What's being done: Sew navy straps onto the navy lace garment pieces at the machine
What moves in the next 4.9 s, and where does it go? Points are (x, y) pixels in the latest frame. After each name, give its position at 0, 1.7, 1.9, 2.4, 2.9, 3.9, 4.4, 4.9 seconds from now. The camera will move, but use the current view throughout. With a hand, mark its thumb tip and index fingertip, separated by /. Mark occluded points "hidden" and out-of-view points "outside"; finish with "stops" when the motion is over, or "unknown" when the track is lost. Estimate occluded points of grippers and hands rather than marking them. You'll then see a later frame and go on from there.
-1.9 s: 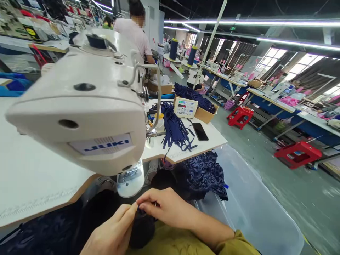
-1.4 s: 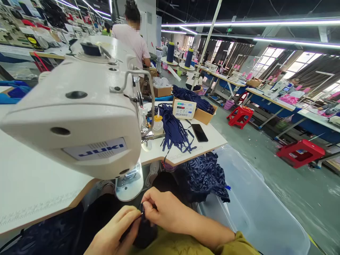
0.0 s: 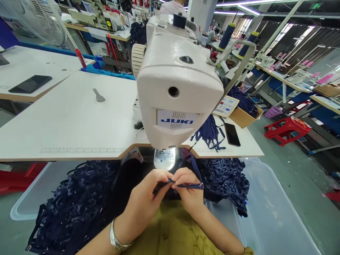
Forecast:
navy lace garment piece: (166, 193) (168, 165) (169, 166) (170, 184) (172, 189) (167, 172) (169, 166) (169, 165)
navy strap: (183, 186) (171, 154) (170, 156) (179, 160) (187, 173) (172, 154) hidden hidden
left hand: (167, 183)/(168, 183) (166, 171)/(171, 161) (166, 174)/(173, 165) (168, 173)/(171, 168) (166, 178)/(171, 169) (156, 175)/(172, 167) (166, 168)/(171, 158) (165, 166)/(171, 156)
right hand: (173, 183)/(175, 186) (173, 145)/(173, 149) (174, 154)/(176, 158) (175, 172)/(174, 173) (174, 177)/(176, 179) (171, 157)/(174, 154) (172, 144)/(171, 147) (171, 143)/(167, 146)

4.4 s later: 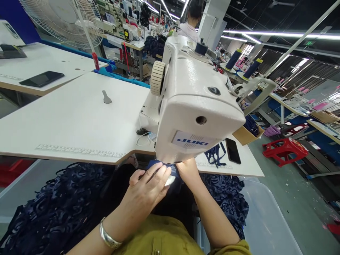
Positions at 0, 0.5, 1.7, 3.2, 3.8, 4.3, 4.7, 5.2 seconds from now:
navy lace garment piece: (170, 180) (170, 179) (169, 186) (166, 195) (165, 196) (162, 207) (169, 195) (173, 187)
left hand: (167, 183)/(174, 172) (167, 180)/(173, 170) (167, 182)/(172, 169) (165, 199)/(162, 205) (166, 205)/(168, 204) (159, 186)/(156, 186) (164, 187)/(176, 177) (163, 179)/(172, 169)
right hand: (175, 156)/(173, 159) (174, 155)/(170, 158) (173, 169)/(171, 165) (170, 183)/(172, 191) (171, 183)/(169, 188) (171, 190)/(160, 185) (178, 172)/(174, 165) (178, 162)/(179, 162)

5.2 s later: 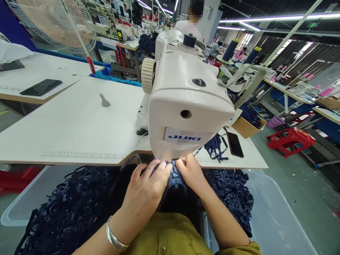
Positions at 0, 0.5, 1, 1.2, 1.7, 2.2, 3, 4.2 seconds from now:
left hand: (163, 176)/(172, 166) (163, 176)/(171, 166) (162, 177)/(169, 166) (161, 176)/(169, 166) (173, 182)/(173, 166) (161, 186)/(174, 172) (159, 184)/(171, 170) (157, 183)/(170, 169)

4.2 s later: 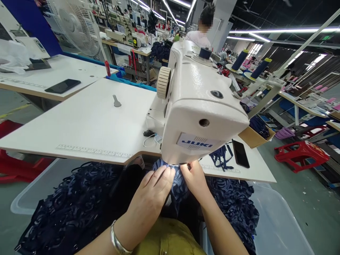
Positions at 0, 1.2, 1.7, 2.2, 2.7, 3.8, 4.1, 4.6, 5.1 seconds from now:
navy lace garment piece: (176, 187) (186, 200) (174, 205) (173, 195) (169, 185) (170, 188) (171, 186) (168, 190) (169, 187)
navy strap: hidden hidden hidden hidden (202, 157) (199, 161) (194, 163) (191, 161) (190, 160)
left hand: (162, 185)/(175, 172) (169, 215)/(180, 193) (174, 190)/(173, 182) (177, 188)/(176, 175) (169, 188)/(178, 179) (165, 189)/(177, 180) (162, 189)/(173, 179) (166, 185)/(178, 181) (163, 187)/(177, 181)
right hand: (184, 163)/(183, 164) (207, 184)/(201, 187) (208, 150)/(203, 153) (206, 149)/(207, 147) (208, 151)/(207, 149) (196, 173)/(193, 173) (187, 169)/(187, 162) (182, 167)/(183, 164) (180, 169)/(182, 166)

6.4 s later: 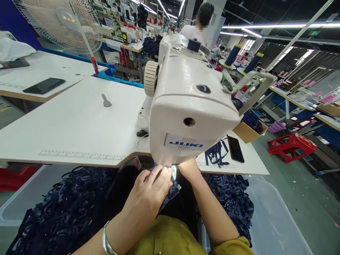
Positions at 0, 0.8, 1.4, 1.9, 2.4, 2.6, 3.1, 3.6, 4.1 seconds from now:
navy lace garment piece: (169, 188) (168, 190) (170, 189) (171, 187) (170, 194) (173, 195) (174, 202) (161, 198) (169, 195)
left hand: (169, 182)/(175, 172) (169, 185)/(171, 172) (170, 185)/(175, 173) (172, 183)/(175, 171) (169, 185)/(172, 172) (168, 187)/(175, 176) (170, 187)/(181, 175) (155, 184)/(152, 180) (165, 187)/(175, 173)
right hand: (172, 155)/(169, 151) (170, 154)/(165, 147) (172, 156)/(167, 151) (171, 153)/(168, 153) (175, 178)/(178, 184) (176, 182)/(177, 189) (180, 183)/(177, 185) (166, 172)/(165, 172) (177, 167)/(178, 167)

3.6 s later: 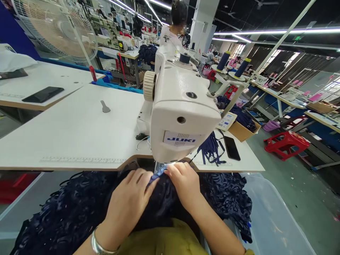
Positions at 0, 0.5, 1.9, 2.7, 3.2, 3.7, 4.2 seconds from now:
navy lace garment piece: (162, 195) (170, 191) (178, 188) (161, 177) stops
navy strap: hidden hidden (197, 174) (177, 163) (172, 166) (170, 168) (169, 167)
left hand: (156, 182)/(153, 179) (166, 184)/(174, 171) (177, 190)/(173, 172) (161, 188)/(174, 177) (159, 188)/(172, 176) (157, 186)/(170, 174) (157, 186)/(169, 173)
right hand: (166, 171)/(165, 171) (176, 166)/(177, 166) (195, 178)/(199, 183) (176, 169)/(177, 161) (176, 168)/(171, 165) (175, 163)/(172, 170) (175, 163)/(174, 171)

